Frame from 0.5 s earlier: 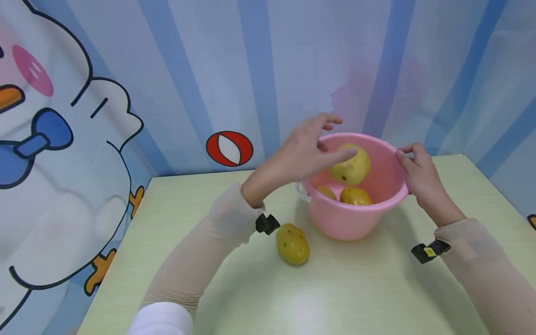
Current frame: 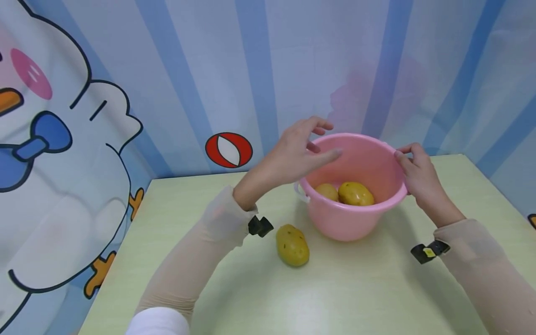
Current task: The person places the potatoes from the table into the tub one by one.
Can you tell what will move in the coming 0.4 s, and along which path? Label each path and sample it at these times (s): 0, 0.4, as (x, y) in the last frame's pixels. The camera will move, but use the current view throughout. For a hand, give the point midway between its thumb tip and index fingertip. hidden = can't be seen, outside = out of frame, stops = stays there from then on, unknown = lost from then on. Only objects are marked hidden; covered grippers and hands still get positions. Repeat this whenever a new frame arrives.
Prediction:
left hand: (331, 143) (319, 143)

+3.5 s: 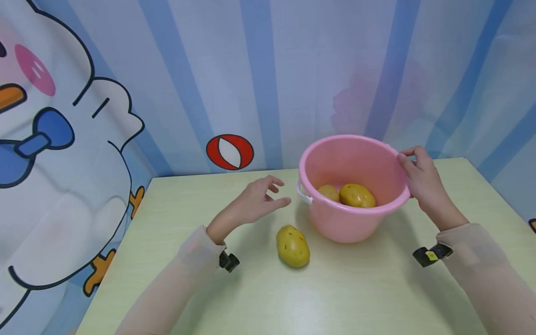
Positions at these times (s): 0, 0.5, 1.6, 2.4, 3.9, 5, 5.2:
yellow potato: (293, 247) (293, 247) (295, 247) (296, 246) (284, 224) (276, 193) (277, 188)
left hand: (285, 191) (290, 211) (301, 236) (302, 242) (289, 221) (282, 192) (283, 187)

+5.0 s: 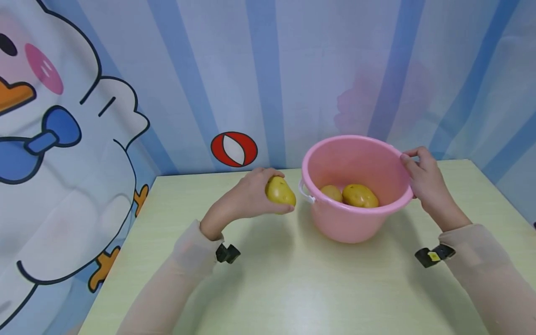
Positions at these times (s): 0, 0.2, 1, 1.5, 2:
yellow potato: (280, 193) (281, 187) (295, 167) (314, 158) (329, 157)
left hand: (286, 191) (287, 186) (301, 170) (318, 160) (333, 159)

